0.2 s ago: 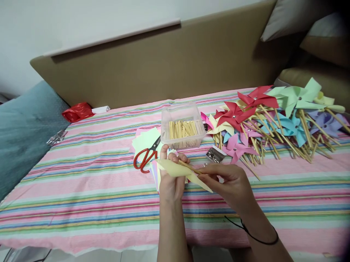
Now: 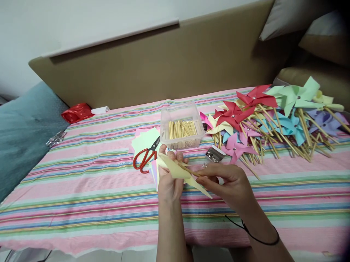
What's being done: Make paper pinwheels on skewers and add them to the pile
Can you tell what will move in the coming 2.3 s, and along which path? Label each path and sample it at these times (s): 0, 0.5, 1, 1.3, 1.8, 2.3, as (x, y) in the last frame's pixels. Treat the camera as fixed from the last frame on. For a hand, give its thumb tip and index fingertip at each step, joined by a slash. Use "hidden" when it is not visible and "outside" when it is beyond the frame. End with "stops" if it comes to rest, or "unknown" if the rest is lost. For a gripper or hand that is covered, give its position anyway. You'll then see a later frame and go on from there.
yellow paper pinwheel on a skewer: (184, 172) (183, 178) (184, 154) (187, 149) (189, 148) (186, 153)
left hand: (178, 165)/(164, 147) (172, 159)/(166, 148) (182, 152)/(166, 147) (177, 149)/(166, 147) (191, 154)/(181, 151) (186, 153)/(174, 148)
right hand: (197, 179)/(192, 177) (197, 182)/(194, 181) (195, 171)/(195, 175) (198, 168)/(195, 172) (200, 167)/(198, 170) (198, 171)/(194, 173)

